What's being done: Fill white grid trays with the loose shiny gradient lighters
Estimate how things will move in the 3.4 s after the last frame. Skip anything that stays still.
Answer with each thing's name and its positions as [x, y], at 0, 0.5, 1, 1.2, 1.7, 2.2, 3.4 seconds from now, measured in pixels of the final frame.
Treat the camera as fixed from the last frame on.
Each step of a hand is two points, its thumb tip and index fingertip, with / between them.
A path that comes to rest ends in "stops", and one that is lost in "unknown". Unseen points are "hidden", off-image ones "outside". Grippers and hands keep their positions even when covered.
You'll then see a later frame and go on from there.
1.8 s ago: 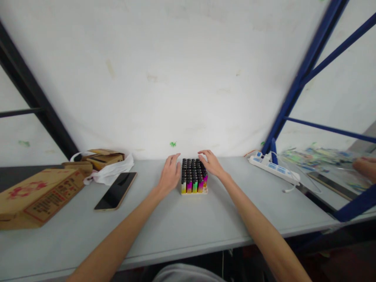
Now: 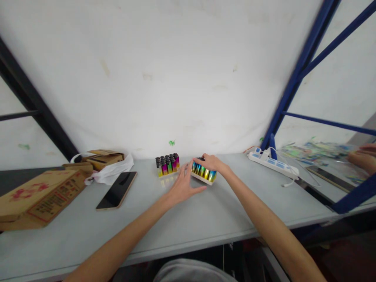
white grid tray: [202, 179] [201, 179] [194, 176] stops
left hand: [205, 187]/[194, 160] [210, 183]/[194, 157] [200, 181]/[192, 158] [199, 183]/[190, 160] [200, 187]/[190, 161] stops
right hand: [192, 160]/[202, 160] [193, 157]/[200, 161] [194, 161]/[192, 163] [192, 162]/[193, 164] [192, 163]/[194, 166] [195, 162]/[198, 166] [212, 162]/[212, 167]

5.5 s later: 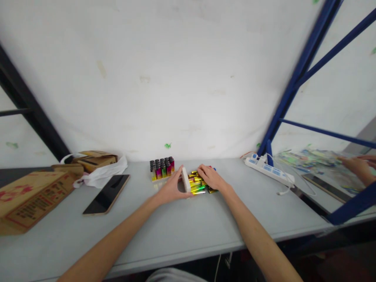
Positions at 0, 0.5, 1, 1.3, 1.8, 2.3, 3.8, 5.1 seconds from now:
white grid tray: [186, 180] [186, 181] [186, 181] [188, 183] [183, 182] [185, 183] [190, 160] [193, 163]
right hand: [198, 170]/[197, 174] [189, 178]/[187, 177] [192, 177]/[192, 178] [189, 178]/[188, 175] [192, 178]/[191, 177] [191, 181]/[189, 177] [202, 166]/[201, 164] [205, 170]/[204, 168]

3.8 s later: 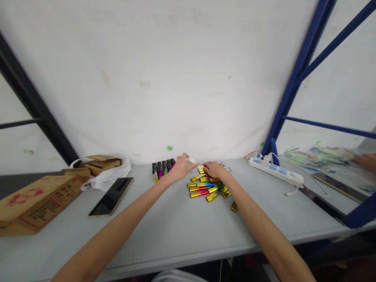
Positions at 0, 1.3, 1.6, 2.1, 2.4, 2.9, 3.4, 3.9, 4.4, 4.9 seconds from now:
white grid tray: [160, 181] [160, 181] [160, 181] [167, 181] [166, 189] [175, 187] [185, 185] [184, 186] [182, 188] [183, 189]
left hand: [199, 164]/[190, 159] [192, 167]/[192, 159] [167, 168]/[159, 152] [164, 182]/[154, 162] [159, 186]/[156, 164] [175, 172]/[178, 169] [188, 169]/[189, 171] [186, 168]/[188, 173] [186, 170]/[188, 174] [184, 171]/[186, 176]
right hand: [204, 167]/[203, 165] [207, 171]/[206, 169] [207, 172]/[206, 169] [207, 172]/[207, 169] [207, 172]/[207, 168] [186, 167]/[184, 157] [186, 169]/[184, 170] [192, 168]/[194, 171] [202, 165]/[204, 173] [204, 172]/[206, 175]

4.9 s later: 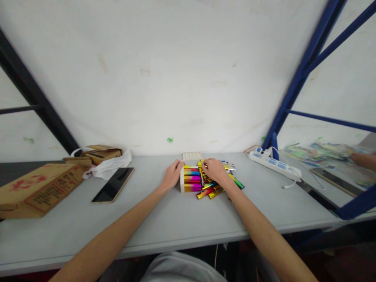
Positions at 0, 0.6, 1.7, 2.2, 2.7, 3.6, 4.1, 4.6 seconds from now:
right hand: [203, 164]/[205, 167] [185, 168]/[182, 165] [183, 172]/[182, 167] [193, 167]/[193, 170] [189, 172]/[190, 173] [180, 183]/[180, 179] [180, 183]/[180, 177] [182, 182]/[180, 175]

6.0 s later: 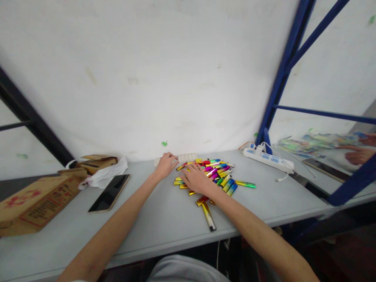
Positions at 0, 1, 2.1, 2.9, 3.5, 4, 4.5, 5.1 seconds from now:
white grid tray: [187, 157] [155, 190] [160, 193] [167, 200] [166, 201] [163, 199] [164, 180] [174, 180]
red and gold gradient lighter: hidden [204, 155] [192, 166] [170, 183] [153, 192] [150, 192] [155, 171] [165, 171]
left hand: [178, 163]/[178, 160] [143, 200]/[141, 203] [153, 206]/[146, 211] [157, 216]/[158, 218] [156, 214]/[156, 215] [155, 212]/[150, 216] [158, 187]/[154, 187] [170, 187]/[167, 185]
right hand: [181, 177]/[182, 174] [202, 154]/[201, 154] [188, 166]/[196, 172] [168, 180]/[172, 186] [150, 196]/[157, 194] [185, 186]/[188, 183] [186, 185]/[189, 186] [198, 155]/[197, 159]

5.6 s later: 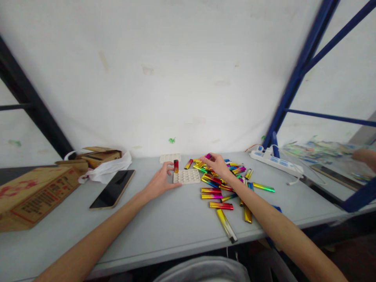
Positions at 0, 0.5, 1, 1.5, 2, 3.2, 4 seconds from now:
magenta and gold gradient lighter: [206, 157] [205, 155] [209, 161] [199, 162] [176, 169] stops
right hand: [201, 157]/[203, 162] [201, 155]/[202, 159] [206, 154]/[211, 163] [196, 156]/[195, 163] [176, 167]/[179, 167] [266, 201]/[263, 195] unknown

